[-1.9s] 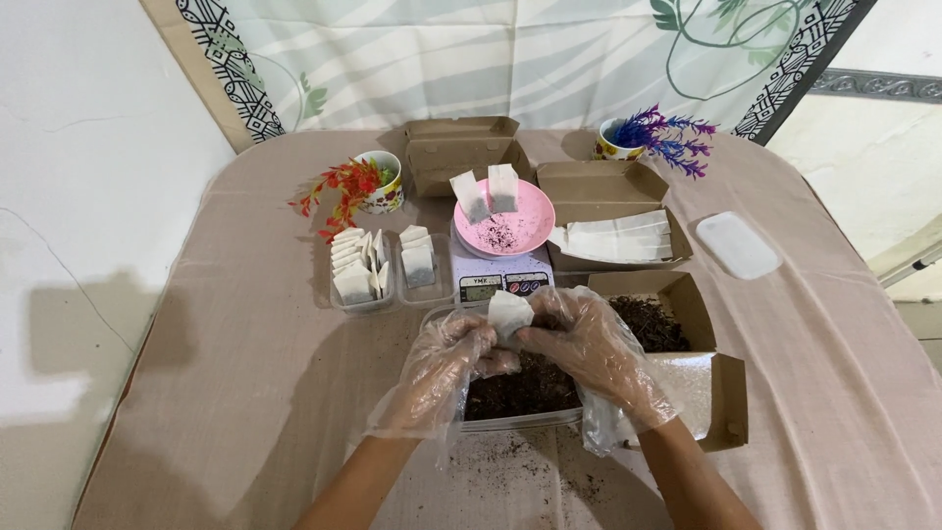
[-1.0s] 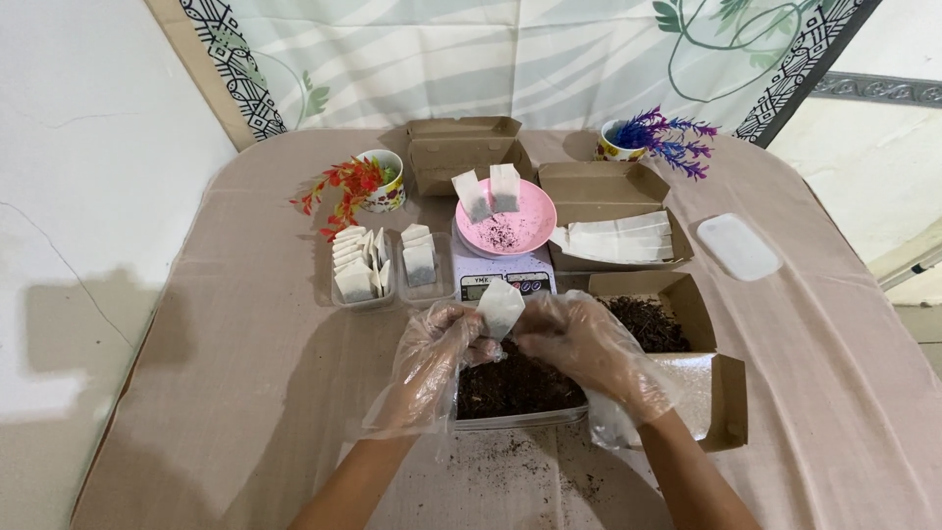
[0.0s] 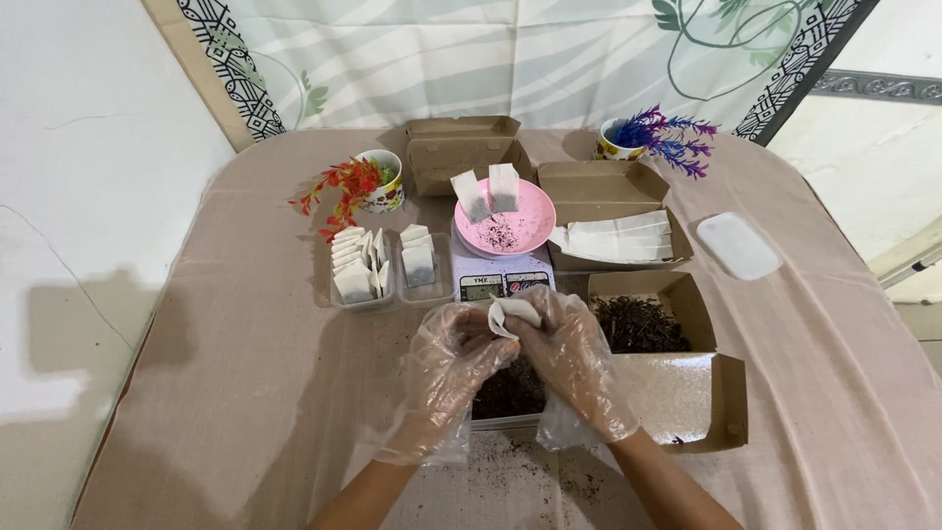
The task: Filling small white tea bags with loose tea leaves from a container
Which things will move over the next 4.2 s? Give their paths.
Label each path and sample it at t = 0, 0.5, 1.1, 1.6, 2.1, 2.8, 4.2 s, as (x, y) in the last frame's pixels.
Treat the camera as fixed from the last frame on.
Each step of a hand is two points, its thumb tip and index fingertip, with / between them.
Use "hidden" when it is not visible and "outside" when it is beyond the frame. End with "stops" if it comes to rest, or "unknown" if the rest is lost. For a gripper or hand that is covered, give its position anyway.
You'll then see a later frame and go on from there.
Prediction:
white filled tea bag: (511, 315) (508, 317) (502, 305) (500, 315) (506, 306) (520, 323) (523, 212)
left hand: (531, 336)/(503, 305) (542, 344)/(514, 316) (483, 311)/(472, 318) (518, 333)/(490, 313) (511, 327)/(500, 311) (479, 310)/(478, 299) (499, 340)/(499, 340)
right hand: (512, 318)/(513, 315) (494, 311)/(498, 312) (518, 311)/(518, 313) (509, 313)/(505, 312) (511, 335)/(511, 320) (532, 319)/(531, 312) (540, 208)/(532, 213)

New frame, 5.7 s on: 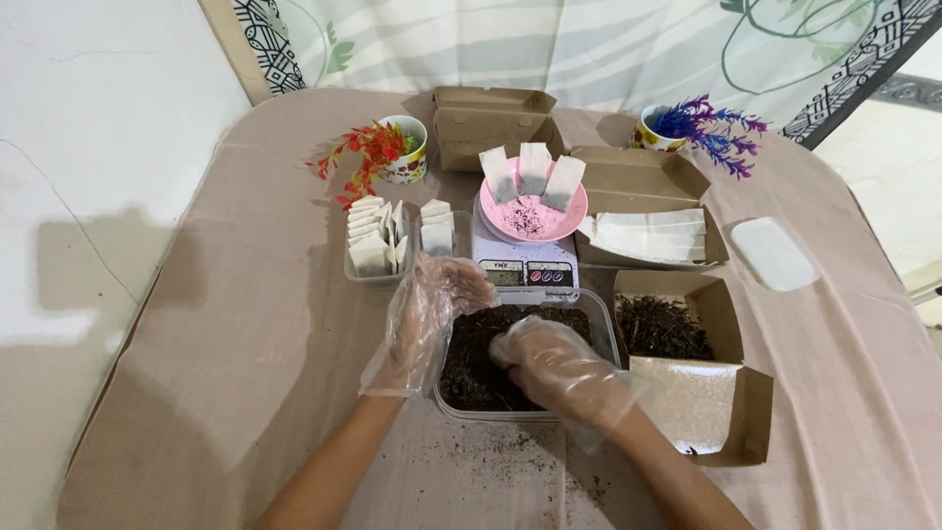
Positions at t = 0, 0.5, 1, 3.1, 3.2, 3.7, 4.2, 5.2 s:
left hand: (419, 256)/(481, 274) (413, 268)/(477, 276) (422, 262)/(472, 271) (414, 224)/(484, 257) (415, 227)/(483, 256) (415, 227)/(477, 253) (407, 234)/(472, 254) (402, 229)/(471, 252)
right hand: (517, 344)/(514, 350) (554, 349)/(543, 349) (668, 297)/(672, 290) (566, 320)/(547, 310) (519, 337)/(512, 325) (506, 353)/(508, 338) (684, 291)/(710, 297) (502, 339)/(493, 329)

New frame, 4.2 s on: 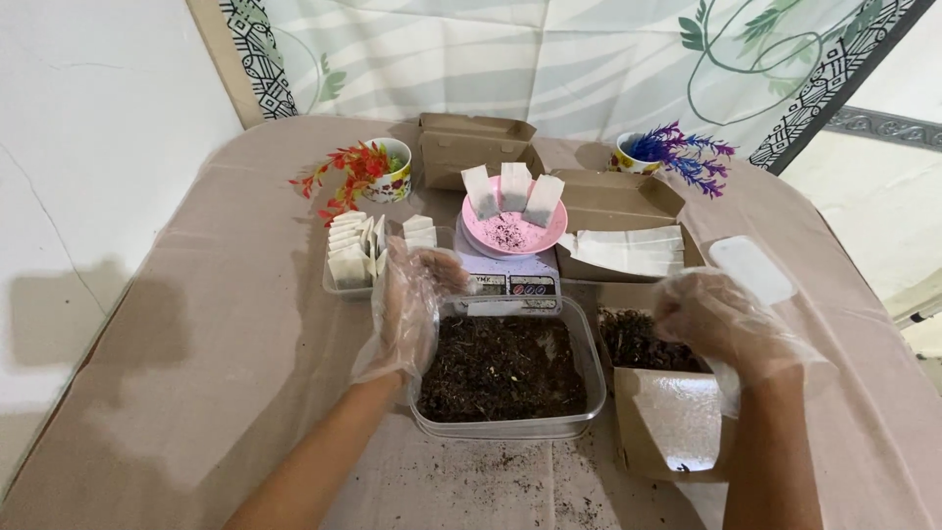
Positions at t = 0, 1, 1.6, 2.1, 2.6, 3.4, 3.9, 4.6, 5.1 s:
right hand: (670, 302)/(695, 307) (486, 348)/(477, 339) (511, 347)/(506, 341) (585, 334)/(576, 330) (571, 306)/(560, 315) (528, 356)/(517, 341) (657, 302)/(665, 322) (540, 337)/(525, 344) (514, 336)/(521, 334)

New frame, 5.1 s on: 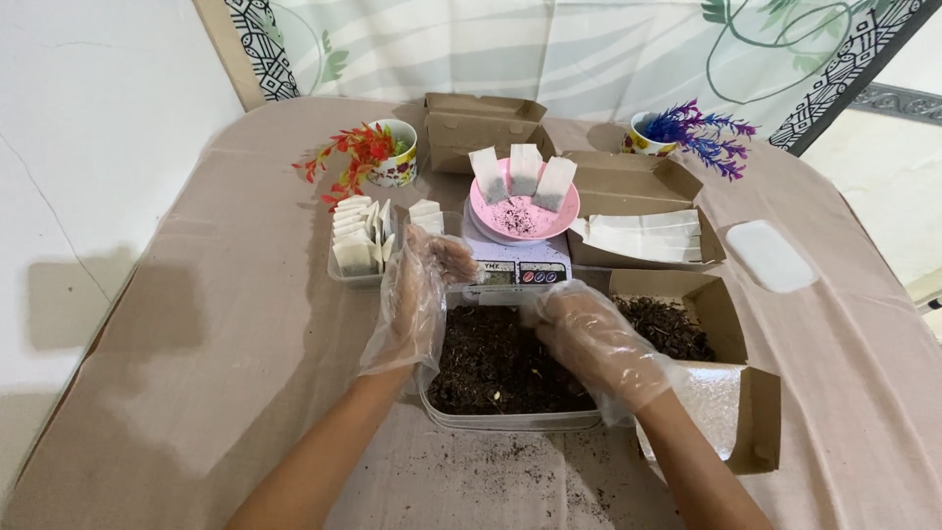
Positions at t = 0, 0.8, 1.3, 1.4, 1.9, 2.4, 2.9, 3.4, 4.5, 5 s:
right hand: (523, 324)/(530, 322) (535, 333)/(526, 338) (513, 340)/(510, 365) (522, 360)/(525, 371) (518, 366)/(509, 358) (517, 326)/(505, 331) (520, 376)/(519, 360) (537, 336)/(526, 334) (574, 331)/(548, 316) (496, 346)/(505, 348)

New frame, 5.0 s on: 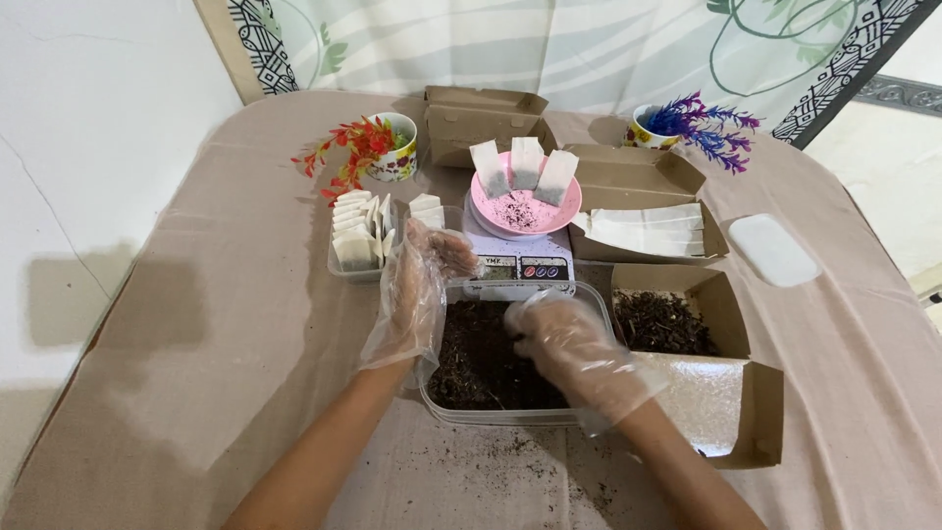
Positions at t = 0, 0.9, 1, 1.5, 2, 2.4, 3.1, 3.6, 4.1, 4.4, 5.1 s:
right hand: (497, 341)/(506, 343) (535, 318)/(523, 327) (538, 337)/(519, 338) (693, 308)/(653, 302) (543, 347)/(538, 326) (543, 339)/(525, 332) (513, 343)/(522, 343) (542, 328)/(538, 332) (520, 328)/(525, 340) (549, 320)/(528, 319) (712, 281)/(721, 302)

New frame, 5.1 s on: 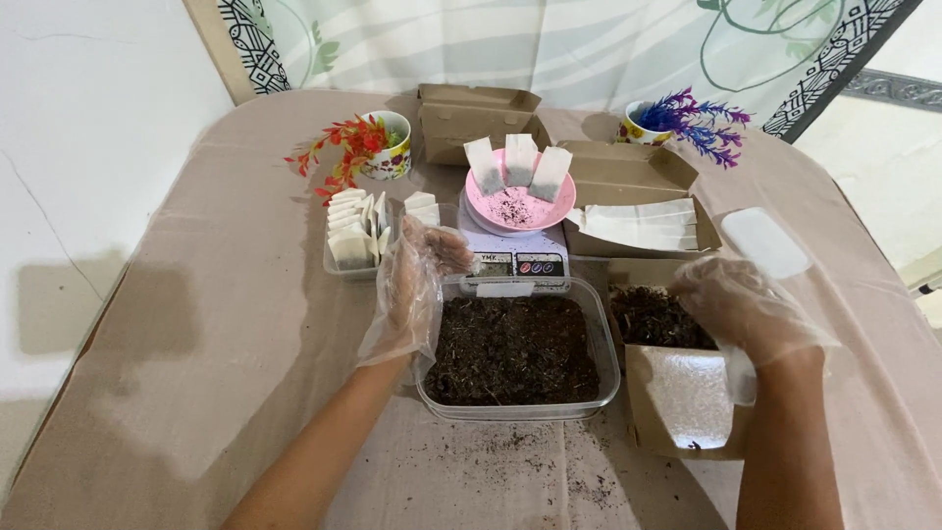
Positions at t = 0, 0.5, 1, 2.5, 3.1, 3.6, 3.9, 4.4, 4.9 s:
right hand: (708, 278)/(717, 299) (515, 370)/(518, 341) (499, 324)/(479, 314) (570, 332)/(541, 327) (561, 343)/(546, 326) (606, 328)/(583, 316) (614, 299)/(617, 309) (545, 329)/(520, 323) (560, 316)/(544, 324)

